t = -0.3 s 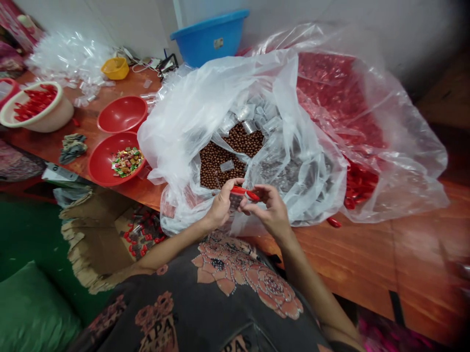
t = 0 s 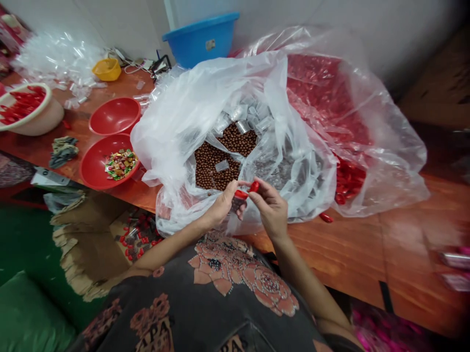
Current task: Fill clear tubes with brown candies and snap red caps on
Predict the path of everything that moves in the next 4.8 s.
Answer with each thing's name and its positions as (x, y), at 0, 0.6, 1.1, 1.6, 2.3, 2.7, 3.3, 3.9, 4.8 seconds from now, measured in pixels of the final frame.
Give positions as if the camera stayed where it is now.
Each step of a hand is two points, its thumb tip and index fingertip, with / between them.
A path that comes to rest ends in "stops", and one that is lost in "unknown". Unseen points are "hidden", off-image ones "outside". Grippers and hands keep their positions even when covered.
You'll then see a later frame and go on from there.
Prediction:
clear plastic tube: (237, 204) (232, 207) (178, 197) (130, 189) (147, 190) stops
red hinged cap: (246, 192) (234, 198) (175, 191) (127, 185) hidden hidden hidden hidden hidden
clear plastic tube: (222, 166) (222, 166) (222, 166) (222, 166) (218, 165) (215, 178) (225, 173) (228, 173) (230, 172)
red hinged cap: hidden hidden hidden hidden hidden hidden hidden (365, 222) (313, 200)
left hand: (235, 180)/(250, 187) (233, 185)/(245, 192) (130, 196)/(137, 198) (135, 182)/(132, 179) (220, 169)/(220, 164) (220, 180)/(219, 177) (227, 179)/(223, 173) (229, 177)/(228, 174) (233, 174)/(231, 169)
right hand: (247, 196)/(252, 179) (223, 214)/(228, 187) unknown

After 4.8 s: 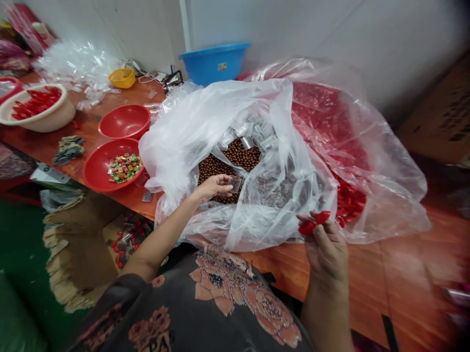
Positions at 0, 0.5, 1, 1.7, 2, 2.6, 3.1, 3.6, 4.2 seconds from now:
clear plastic tube: (233, 185) (241, 189) (245, 197) (225, 192) (225, 193) (225, 191) (229, 194) (231, 199) (237, 205)
red hinged cap: (314, 222) (282, 191) (261, 184) (240, 179) (232, 182) (241, 180) (239, 191) (239, 197) (246, 197)
left hand: (235, 188)/(234, 182) (244, 195)/(245, 183) (246, 202)/(250, 193) (223, 196)/(228, 187) (223, 197)/(228, 187) (223, 196)/(226, 187) (227, 198)/(230, 188) (232, 203)/(236, 195) (240, 206)/(238, 199)
right hand: (315, 223)/(312, 213) (279, 195)/(290, 182) (267, 180)/(267, 183) (243, 180)/(242, 174) (238, 181)/(234, 173) (246, 179)/(242, 177) (245, 190)/(238, 186) (247, 200)/(235, 192) (232, 216)/(240, 189)

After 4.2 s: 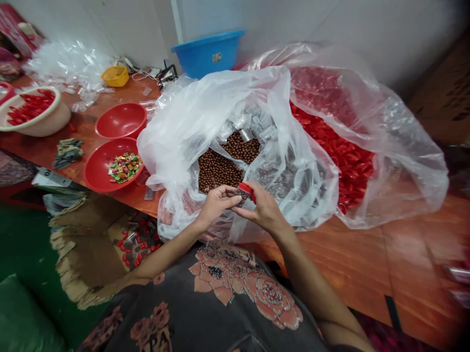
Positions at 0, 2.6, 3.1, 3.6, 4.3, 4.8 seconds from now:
clear plastic tube: (239, 198) (156, 195) (155, 202) stops
red hinged cap: (247, 190) (157, 191) stops
clear plastic tube: hidden hidden hidden hidden (222, 181) (231, 170)
left hand: (241, 198)/(239, 192) (163, 191)/(158, 186) (229, 148)/(238, 148) (238, 142)/(247, 139) (228, 181)/(222, 178) (234, 177)/(231, 165)

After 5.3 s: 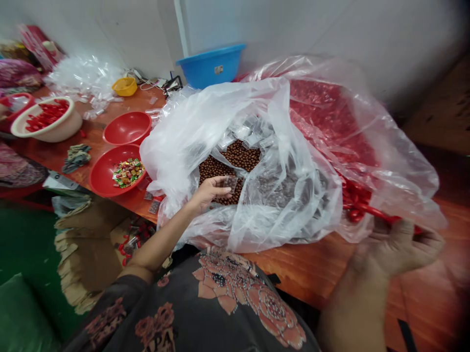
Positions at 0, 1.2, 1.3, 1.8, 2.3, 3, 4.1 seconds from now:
clear plastic tube: (230, 185) (243, 200) (243, 202) (242, 204) (239, 206) (238, 216) (235, 227)
red hinged cap: hidden (247, 187) (250, 188) (243, 191) (240, 194) (234, 198) (236, 217)
left hand: (232, 190)/(233, 179) (246, 208)/(250, 198) (246, 208)/(251, 198) (246, 210)/(251, 204) (245, 211)/(249, 204) (228, 184)/(250, 202) (233, 204)/(241, 205)

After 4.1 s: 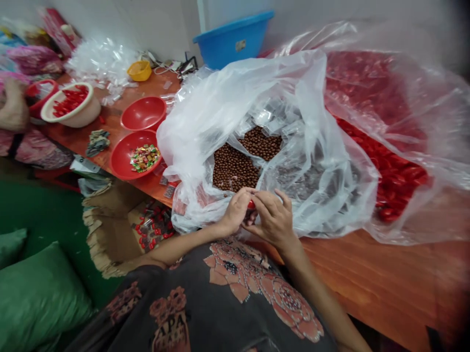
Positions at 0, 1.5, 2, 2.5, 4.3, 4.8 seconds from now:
clear plastic tube: (250, 214) (171, 189) hidden hidden hidden hidden
red hinged cap: (251, 204) (174, 184) hidden hidden hidden hidden
left hand: (249, 191)/(257, 193) (176, 188)/(171, 178) (132, 193)/(128, 186) (248, 129)/(250, 127) (244, 173)/(244, 166) (244, 169)/(245, 163)
right hand: (244, 216)/(247, 196) (291, 213)/(296, 204) (366, 215)/(390, 211) (396, 212)/(415, 205) (356, 205)/(353, 202) unknown

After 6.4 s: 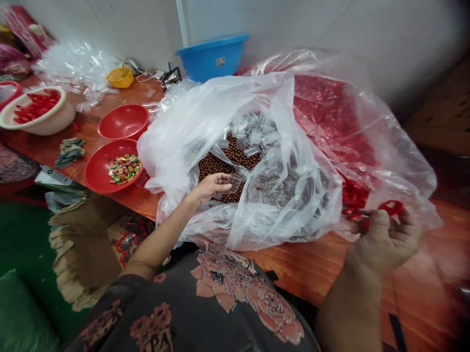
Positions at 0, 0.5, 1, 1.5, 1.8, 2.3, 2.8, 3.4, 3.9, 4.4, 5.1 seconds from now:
clear plastic tube: (234, 183) (240, 194) (232, 195) (231, 195) (231, 196) (229, 205) (231, 209) (235, 216) (186, 204) (151, 195) hidden
red hinged cap: (383, 212) (254, 181) (238, 185) (238, 187) (237, 191) (233, 197) (241, 200) (238, 205) (176, 196) (157, 193) hidden
left hand: (235, 187)/(233, 180) (241, 200)/(243, 191) (230, 200)/(233, 192) (228, 200)/(230, 190) (230, 200)/(232, 188) (228, 183)/(236, 196) (231, 187)/(242, 186) (237, 191)/(240, 212) (173, 195)/(178, 193) (149, 189)/(151, 187) (213, 185)/(211, 182)
right hand: (372, 213)/(389, 206) (256, 188)/(253, 182) (239, 191)/(237, 185) (243, 193)/(240, 184) (233, 206)/(234, 186) (228, 215)/(232, 193) (244, 204)/(245, 196) (229, 224)/(236, 196) (258, 209)/(279, 182) (223, 199)/(220, 197) (219, 197)/(216, 189)

